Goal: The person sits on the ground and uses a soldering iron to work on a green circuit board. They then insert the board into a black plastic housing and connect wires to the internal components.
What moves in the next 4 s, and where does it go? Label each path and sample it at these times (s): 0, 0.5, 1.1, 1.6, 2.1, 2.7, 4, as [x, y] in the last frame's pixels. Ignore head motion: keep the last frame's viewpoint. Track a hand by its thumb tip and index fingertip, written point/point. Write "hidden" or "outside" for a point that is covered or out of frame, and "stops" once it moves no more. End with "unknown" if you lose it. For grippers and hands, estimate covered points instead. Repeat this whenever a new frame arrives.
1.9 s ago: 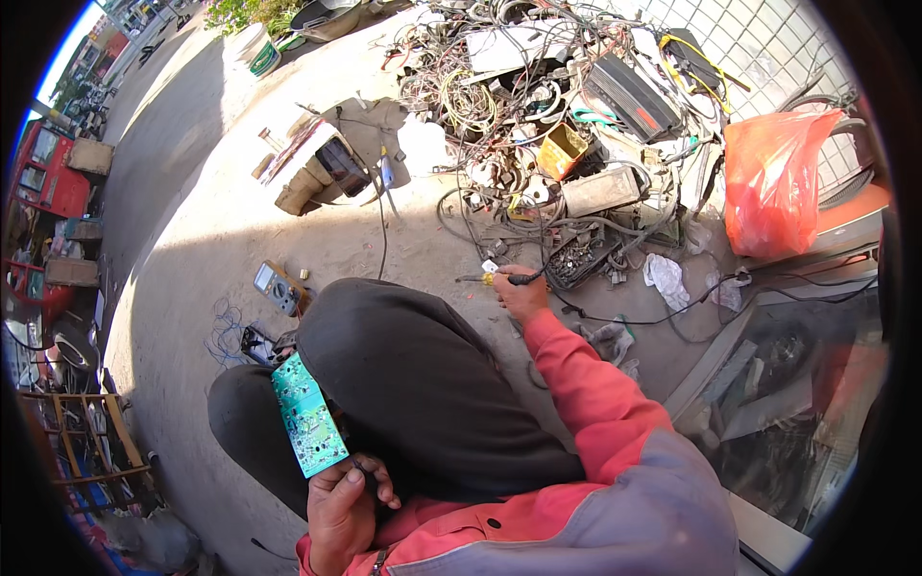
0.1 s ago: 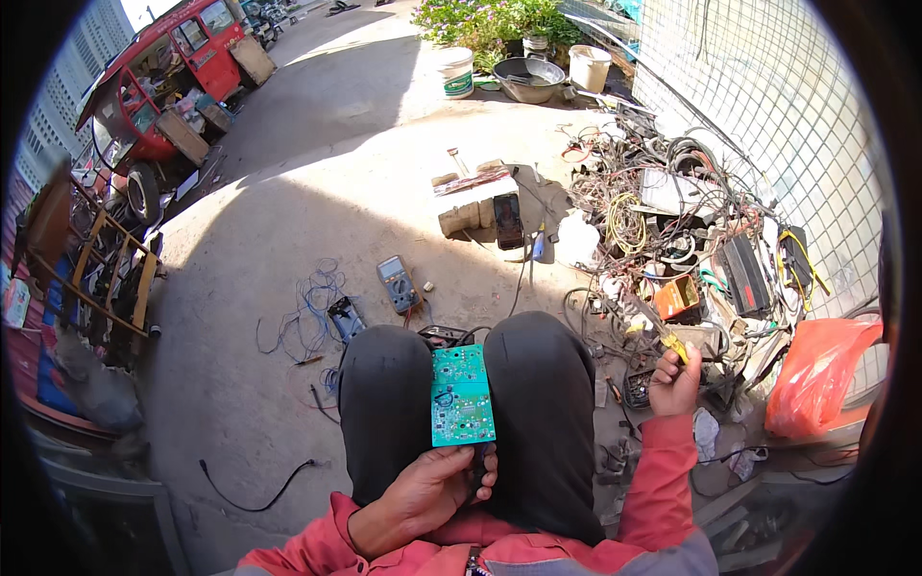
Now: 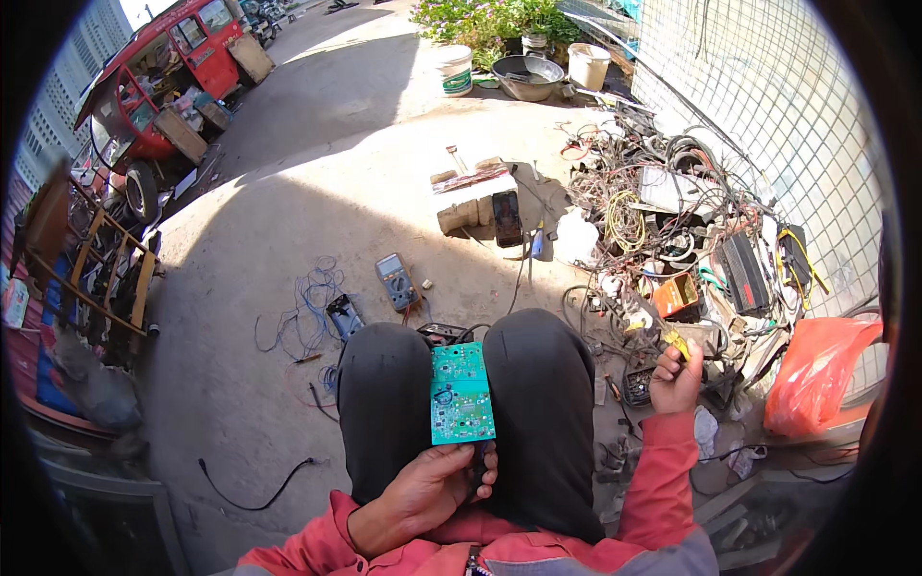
yellow-handled soldering iron: [673, 340] [709, 335] [688, 403] [630, 450] [616, 457] [607, 465] [603, 474]
left hand: [469, 445]/[489, 445] [483, 447]/[494, 444] [490, 445]/[501, 447] [497, 444]/[508, 447] stops
right hand: [693, 337]/[683, 345] [729, 329]/[714, 337] [729, 404]/[717, 382] [663, 466]/[668, 435] [640, 479]/[650, 451] [627, 489]/[640, 461] [621, 505]/[627, 477]

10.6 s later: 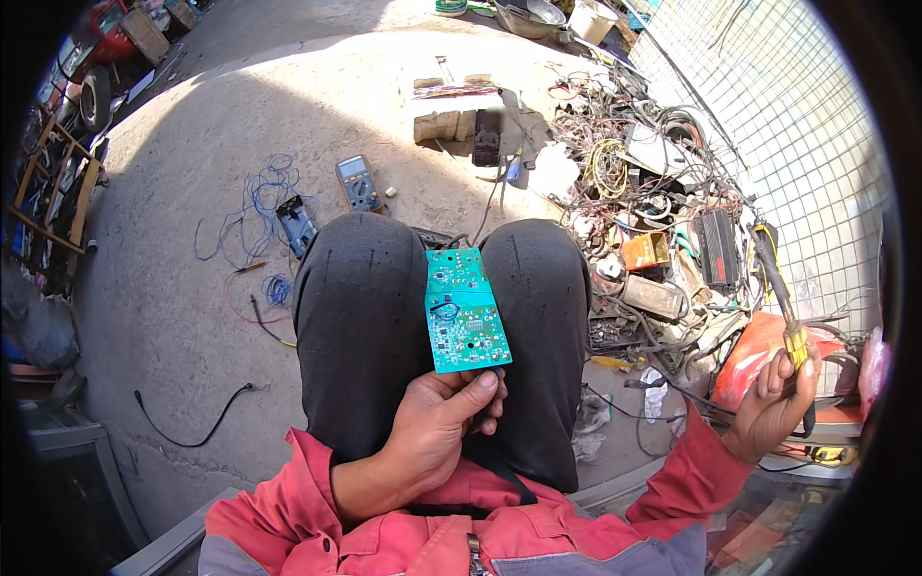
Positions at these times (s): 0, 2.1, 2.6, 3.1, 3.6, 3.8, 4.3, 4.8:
yellow-handled soldering iron: [794, 336] [782, 336] [780, 335] [778, 335] stops
right hand: [808, 367]/[806, 340] [792, 354]/[783, 357] [789, 354]/[781, 354] [787, 353]/[778, 353] [786, 350]/[779, 349] [786, 351]/[778, 349] stops

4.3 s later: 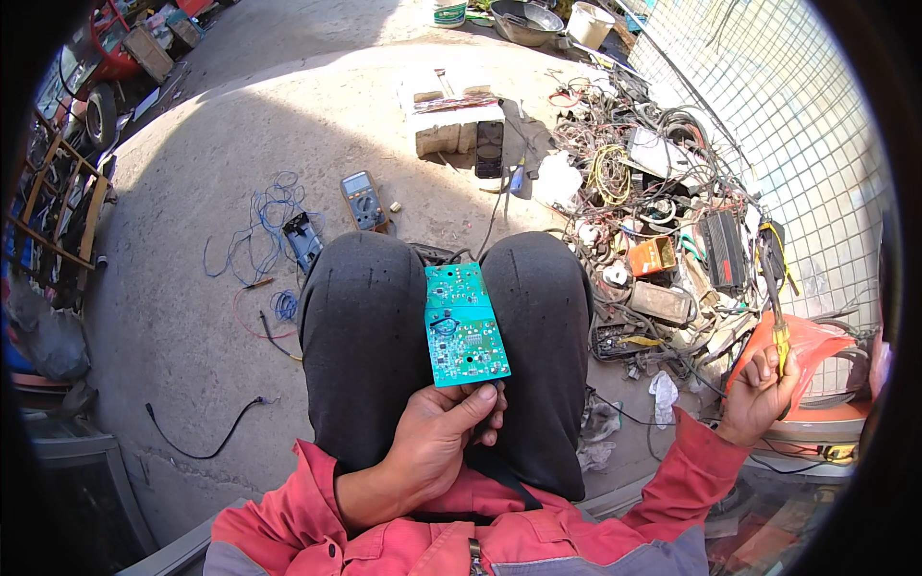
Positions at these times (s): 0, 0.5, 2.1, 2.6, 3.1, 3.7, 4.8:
yellow-handled soldering iron: [781, 333] [777, 335] [774, 334] [772, 334] [767, 336] [760, 342] [736, 357]
right hand: [792, 353]/[782, 356] [788, 353]/[779, 354] [785, 353]/[776, 352] [783, 352]/[773, 352] [780, 354]/[766, 362] [774, 357]/[761, 364] [749, 368]/[741, 369]

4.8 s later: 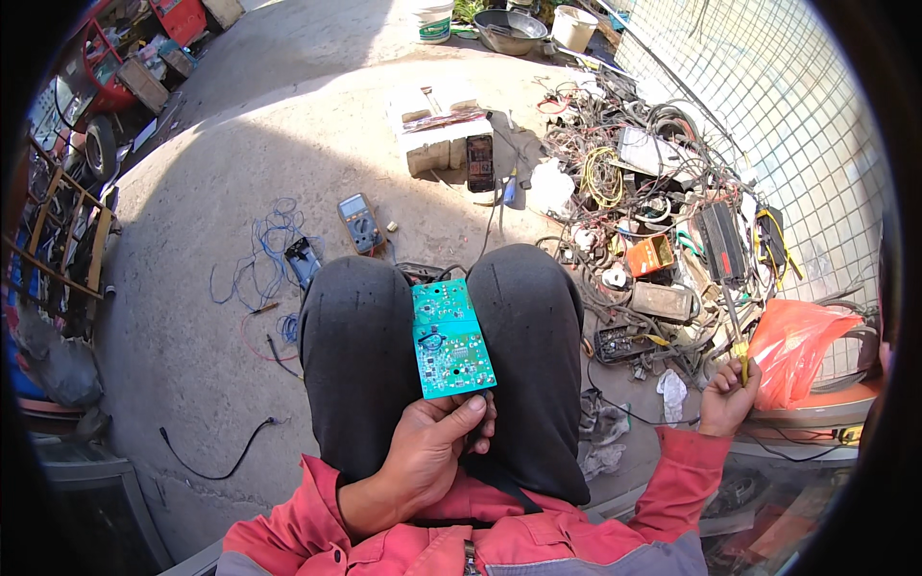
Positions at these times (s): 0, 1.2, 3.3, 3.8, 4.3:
yellow-handled soldering iron: [739, 350] [729, 350] [721, 354] stops
right hand: [753, 360]/[745, 362] [741, 358]/[733, 362] [732, 361]/[725, 363] stops

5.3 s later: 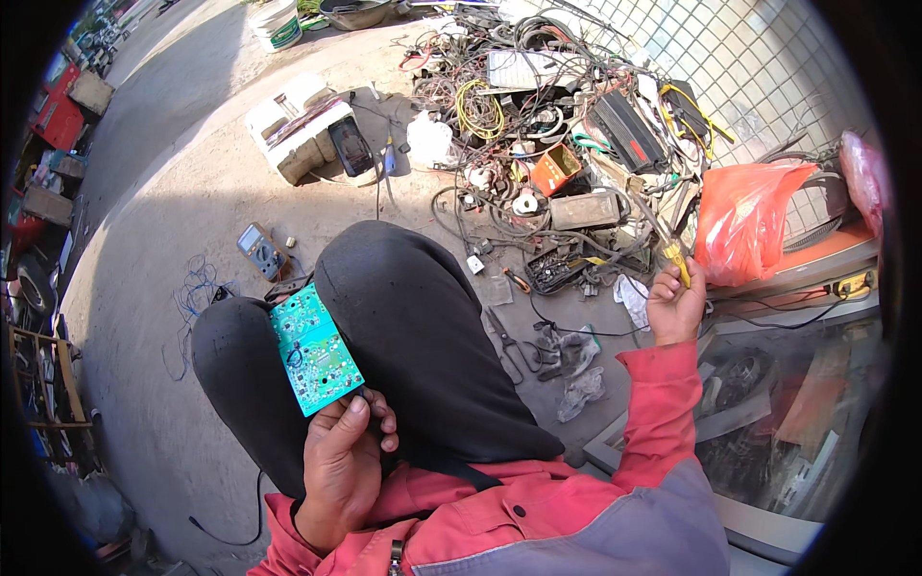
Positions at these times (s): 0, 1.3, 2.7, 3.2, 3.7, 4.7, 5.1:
green circuit board: [314, 350] [311, 351] [316, 350] [317, 349] [322, 346] [312, 339] [293, 352]
yellow-handled soldering iron: [671, 252] [620, 224] [435, 228] stops
left hand: [360, 401]/[366, 398] [355, 400]/[361, 401] [369, 398]/[376, 392] [372, 396]/[379, 391] [373, 396]/[381, 394] [348, 380]/[361, 379] [345, 376]/[360, 370]
right hand: [692, 259]/[682, 266] [625, 229]/[615, 235] [463, 241]/[443, 240] [464, 241]/[442, 248] [535, 253]/[528, 251] [832, 296]/[831, 295] [823, 276]/[818, 274]

